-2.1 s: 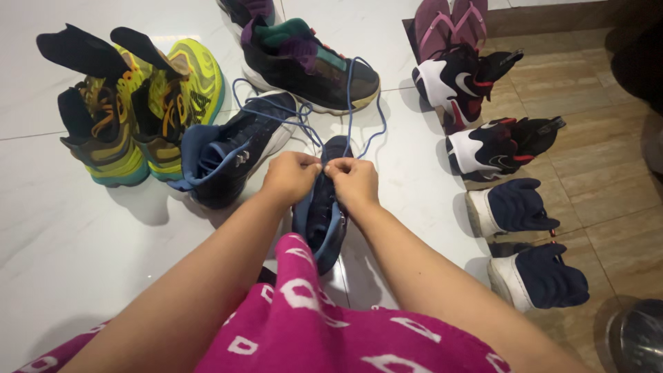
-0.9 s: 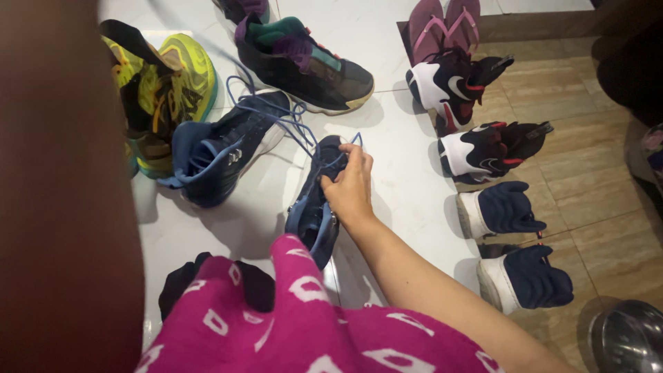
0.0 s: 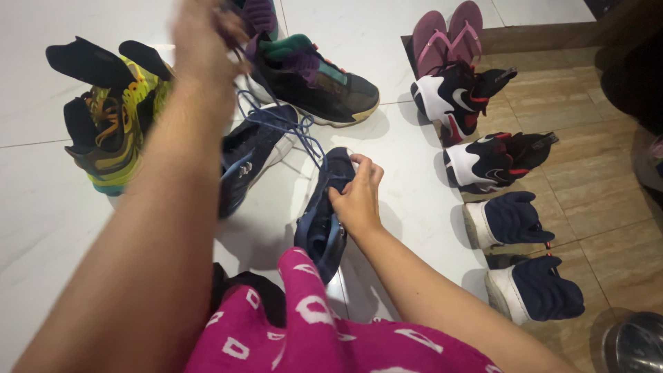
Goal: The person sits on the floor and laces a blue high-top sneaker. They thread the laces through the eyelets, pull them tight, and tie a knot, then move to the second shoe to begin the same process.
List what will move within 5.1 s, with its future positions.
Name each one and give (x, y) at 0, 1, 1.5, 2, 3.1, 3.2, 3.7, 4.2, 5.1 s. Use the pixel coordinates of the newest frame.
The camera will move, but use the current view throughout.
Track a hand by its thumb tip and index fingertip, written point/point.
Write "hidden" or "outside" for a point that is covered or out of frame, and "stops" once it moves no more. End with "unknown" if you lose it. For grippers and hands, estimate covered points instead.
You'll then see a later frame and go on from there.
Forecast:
navy blue high-top sneaker: (324, 214) (325, 216) (325, 216) (325, 216) (340, 218) (342, 218) (344, 224) (342, 222) (331, 217)
blue shoelace: (306, 140) (299, 143) (354, 167) (331, 158) (318, 151) (320, 152) (323, 151) (351, 178) (340, 177)
left hand: outside/(225, 11) (271, 76)/(280, 90) unknown
right hand: (331, 191)/(353, 155) (309, 148)/(310, 132) (401, 162)/(395, 157) (346, 162)/(353, 158) (358, 184)/(356, 179) (358, 184)/(356, 180) (358, 189)/(352, 182) (382, 171)/(375, 173) (375, 166)/(376, 165)

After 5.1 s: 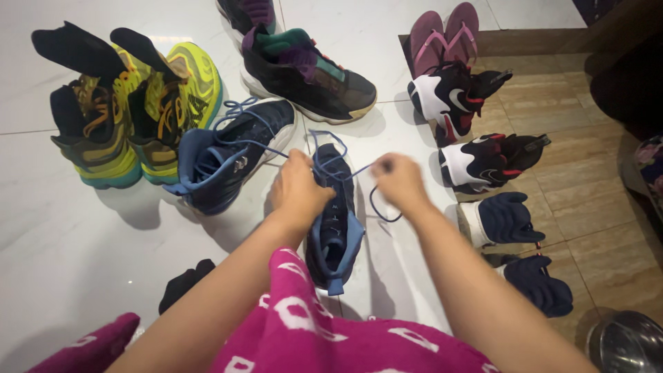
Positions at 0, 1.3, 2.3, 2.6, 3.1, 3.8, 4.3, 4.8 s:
blue shoelace: (340, 177) (349, 183) (344, 185) (350, 183) (340, 177) (334, 173) (331, 177) (323, 170)
left hand: (332, 191)/(306, 162) (328, 189)/(313, 171) (334, 200)/(320, 175) (337, 204)/(320, 194) (322, 193)/(322, 190) (319, 192)/(319, 189) (319, 193)/(320, 190) (307, 153)/(305, 157)
right hand: (375, 167)/(375, 166) (436, 179)/(440, 176) (361, 178)/(364, 178) (370, 98)/(362, 88) (352, 158)/(345, 147) (343, 187)/(346, 186) (339, 189)/(343, 190) (337, 196)/(343, 185)

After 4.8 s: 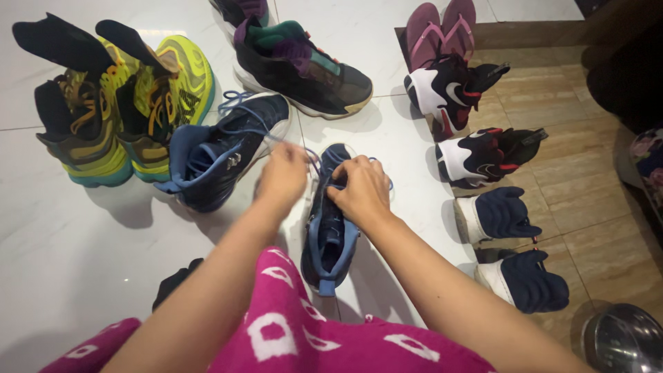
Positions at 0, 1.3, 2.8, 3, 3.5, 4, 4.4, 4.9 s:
navy blue high-top sneaker: (329, 219) (337, 218) (336, 219) (339, 218) (335, 217) (345, 223) stops
blue shoelace: (316, 166) (331, 180) (321, 175) (324, 174) (335, 179) (286, 161) stops
left hand: (300, 149)/(298, 152) (330, 184)/(305, 160) (254, 101)/(258, 88) (256, 124)/(265, 126) (330, 159)/(336, 153) (345, 189)/(344, 190) (346, 188)/(345, 190) (349, 198)/(347, 185)
right hand: (331, 192)/(337, 180) (339, 206)/(372, 174) (345, 192)/(357, 178) (347, 192)/(360, 177) (351, 202)/(361, 195) (361, 196)/(360, 195) (360, 195)/(360, 193) (363, 189)/(358, 191)

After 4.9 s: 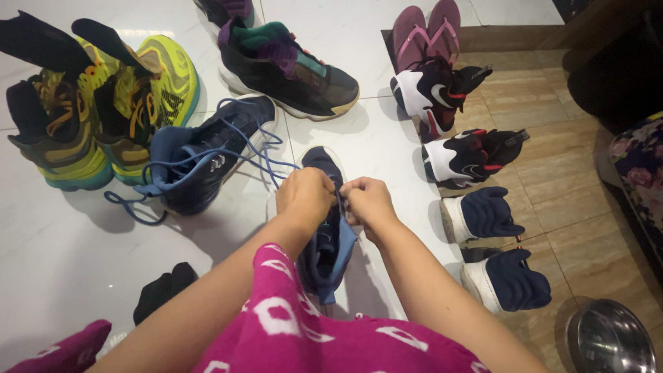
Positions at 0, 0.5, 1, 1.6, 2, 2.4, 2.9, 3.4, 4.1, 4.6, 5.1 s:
navy blue high-top sneaker: (327, 226) (321, 220) (322, 222) (320, 209) (318, 209) (317, 209) (318, 210) (317, 212) (317, 211) stops
blue shoelace: (269, 166) (327, 185) (321, 185) (314, 173) (319, 174) (323, 175) (316, 167) (312, 167) (313, 169) (304, 175) (301, 173)
left hand: (331, 199)/(329, 186) (325, 198)/(305, 162) (314, 200)/(299, 201) (307, 192)/(292, 191) (305, 190)/(290, 189) (303, 190)/(288, 187) (309, 199)/(294, 202) (303, 198)/(298, 199) (300, 196)/(297, 198) (295, 171)/(294, 185) outside
right hand: (346, 190)/(341, 192) (473, 123)/(470, 126) (364, 182)/(365, 180) (338, 169)/(339, 161) (359, 174)/(364, 177) (447, 145)/(450, 148) (367, 112)/(354, 98) (318, 185)/(316, 182) (310, 187)/(310, 187) (313, 186)/(317, 174) (325, 178)/(336, 156)

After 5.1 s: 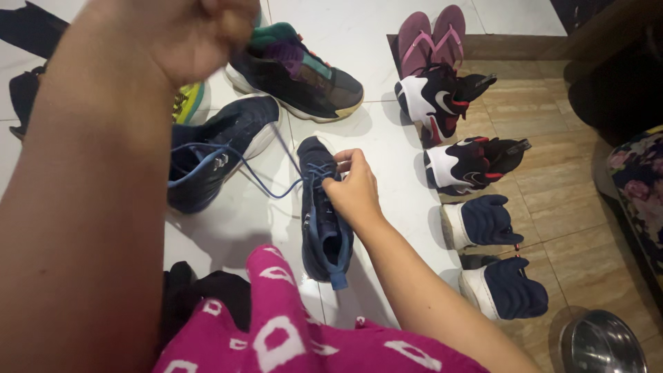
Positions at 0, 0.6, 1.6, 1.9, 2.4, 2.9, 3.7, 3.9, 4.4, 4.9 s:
blue shoelace: (306, 176) (309, 180) (287, 192) (290, 191) (276, 186) (307, 172) (298, 168) (311, 175) (306, 172) (308, 159)
left hand: outside (306, 157)/(306, 169) (119, 182)/(116, 192) (133, 182)/(132, 191) (244, 27)/(255, 47) (193, 33)/(215, 33) (284, 99)/(299, 116) (219, 55)/(236, 63) (225, 65)/(240, 53) (319, 195)/(309, 192)
right hand: (328, 181)/(339, 160) (333, 184)/(340, 163) (323, 189)/(331, 174) (322, 189)/(329, 175) (282, 126)/(293, 101) (334, 156)/(333, 159) (318, 165)/(313, 162) (340, 167)/(338, 168) (330, 148)/(333, 120) (337, 199)/(335, 191)

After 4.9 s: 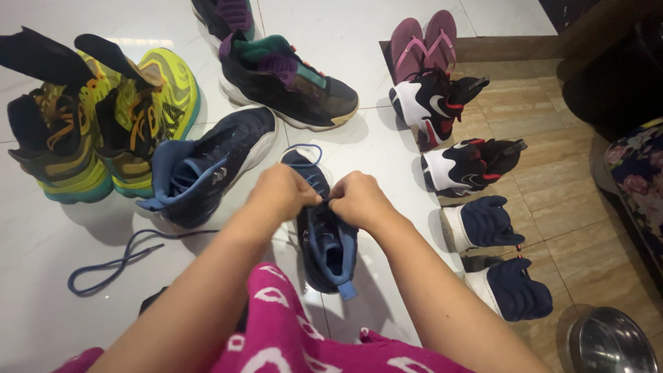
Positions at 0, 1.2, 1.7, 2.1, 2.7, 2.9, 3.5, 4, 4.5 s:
blue shoelace: (306, 166) (288, 166) (324, 195) (318, 191) (319, 193) (321, 190) (321, 194) (322, 194) (323, 184)
left hand: (317, 201)/(307, 198) (323, 202)/(320, 199) (323, 211)/(317, 195) (318, 209)/(288, 175) (312, 209)/(260, 163) (314, 209)/(261, 163) (313, 211)/(266, 166) (310, 191)/(280, 189) (318, 218)/(301, 209)
right hand: (335, 205)/(333, 197) (333, 195)/(328, 197) (385, 168)/(380, 176) (389, 151)/(384, 150) (433, 139)/(430, 141) (389, 157)/(389, 142) (403, 151)/(406, 153) (378, 134)/(387, 117) (373, 147)/(368, 156)

